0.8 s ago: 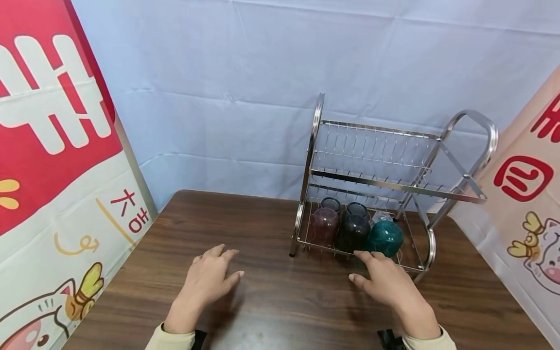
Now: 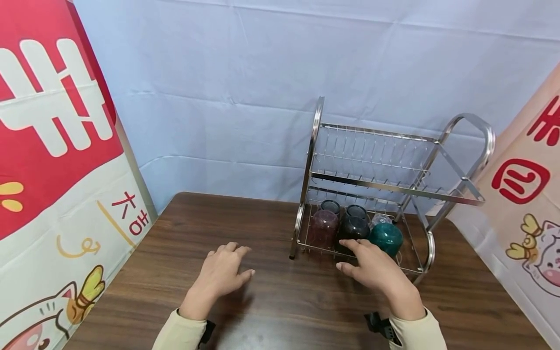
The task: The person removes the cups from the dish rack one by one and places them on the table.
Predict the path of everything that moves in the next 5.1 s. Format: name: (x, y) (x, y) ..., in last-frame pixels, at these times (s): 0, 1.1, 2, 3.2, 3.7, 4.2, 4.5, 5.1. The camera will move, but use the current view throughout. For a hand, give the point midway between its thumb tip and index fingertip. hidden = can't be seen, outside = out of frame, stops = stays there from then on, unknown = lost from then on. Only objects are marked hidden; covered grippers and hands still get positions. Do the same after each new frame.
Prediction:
left hand: (258, 260) (277, 247) (286, 245) (290, 247) (290, 242) (294, 243) (293, 239) (296, 237)
right hand: (344, 252) (331, 232) (324, 217) (320, 220) (321, 214) (323, 214) (326, 216) (330, 219)

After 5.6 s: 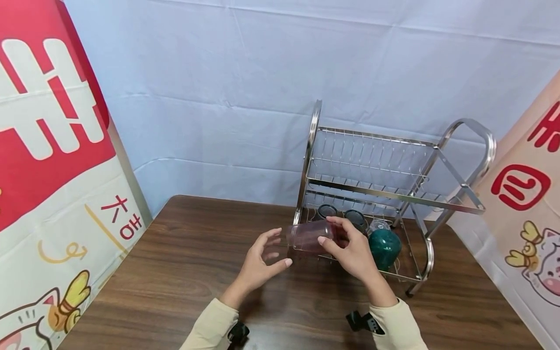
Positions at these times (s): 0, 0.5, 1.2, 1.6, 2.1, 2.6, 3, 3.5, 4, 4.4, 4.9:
pink glass cup: (311, 236) (305, 242) (300, 245) (296, 245) (286, 247) (272, 246) (268, 240) (266, 235) (267, 230) stops
left hand: (291, 244) (292, 244) (292, 245) (287, 243) (278, 239) (270, 237) (268, 232) (270, 227) (273, 223) (276, 220) (277, 219)
right hand: (330, 229) (326, 231) (324, 231) (321, 232) (319, 234) (320, 234) (319, 229) (318, 224) (325, 221) (329, 219) (337, 221)

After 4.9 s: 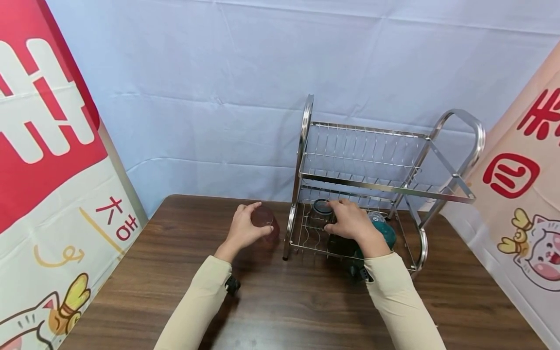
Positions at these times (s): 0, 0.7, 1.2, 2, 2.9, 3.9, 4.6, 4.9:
black glass cup: (342, 240) (342, 240) (342, 238) (341, 235) (336, 227) (318, 226) (299, 228) (294, 229)
left hand: (273, 216) (276, 211) (278, 211) (281, 209) (278, 219) (281, 232) (284, 238) (285, 240)
right hand: (332, 215) (339, 221) (340, 225) (339, 225) (341, 218) (334, 219) (327, 225) (328, 226)

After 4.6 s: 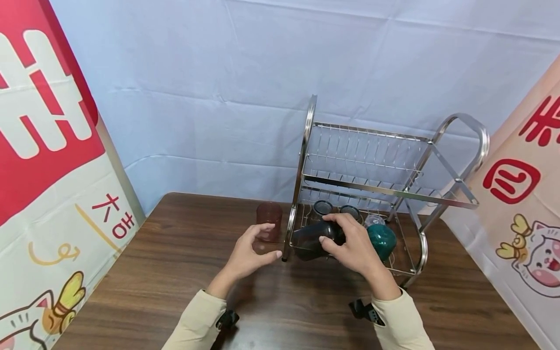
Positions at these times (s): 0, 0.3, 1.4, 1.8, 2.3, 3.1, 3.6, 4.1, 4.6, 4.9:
black glass cup: (317, 240) (312, 241) (299, 246) (292, 246) (283, 244) (266, 242) (262, 238) (265, 239) stops
left hand: (285, 239) (286, 242) (285, 244) (280, 241) (273, 236) (267, 230) (270, 228) (276, 230) (279, 230) (281, 229)
right hand: (329, 228) (329, 228) (320, 232) (316, 234) (320, 233) (324, 229) (324, 224) (322, 217) (322, 212) (321, 209)

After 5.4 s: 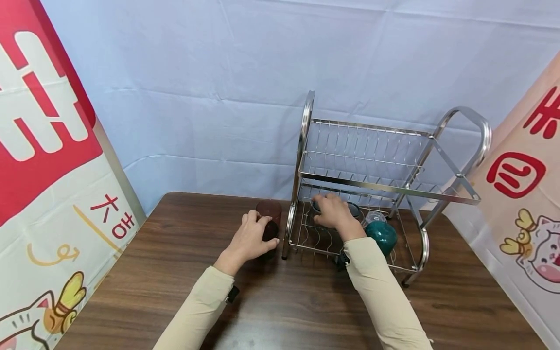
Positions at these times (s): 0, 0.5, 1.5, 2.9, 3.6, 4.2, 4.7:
smoky gray glass cup: (319, 210) (319, 210) (319, 212) (311, 234) (298, 240) (295, 244) (293, 247)
left hand: (281, 229) (281, 230) (279, 235) (297, 245) (295, 244) (292, 243) (289, 244)
right hand: (320, 207) (319, 208) (320, 210) (322, 228) (318, 232) (317, 237) (316, 239)

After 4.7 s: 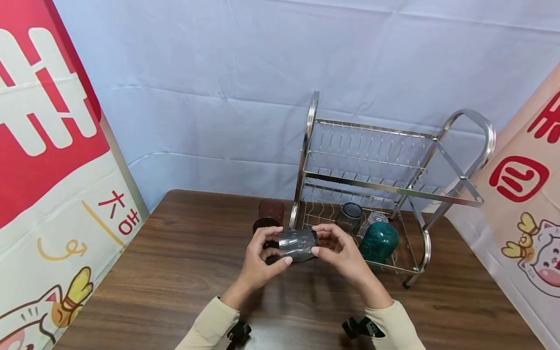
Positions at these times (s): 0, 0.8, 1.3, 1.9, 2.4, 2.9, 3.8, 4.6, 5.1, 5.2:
smoky gray glass cup: (297, 245) (282, 247) (271, 247) (258, 239) (247, 234) (240, 229) (236, 219) (243, 218) stops
left hand: (293, 243) (282, 243) (277, 241) (268, 232) (259, 228) (252, 224) (248, 213) (255, 210) stops
right hand: (319, 238) (317, 245) (322, 243) (331, 241) (337, 237) (346, 233) (364, 229) (372, 226) stops

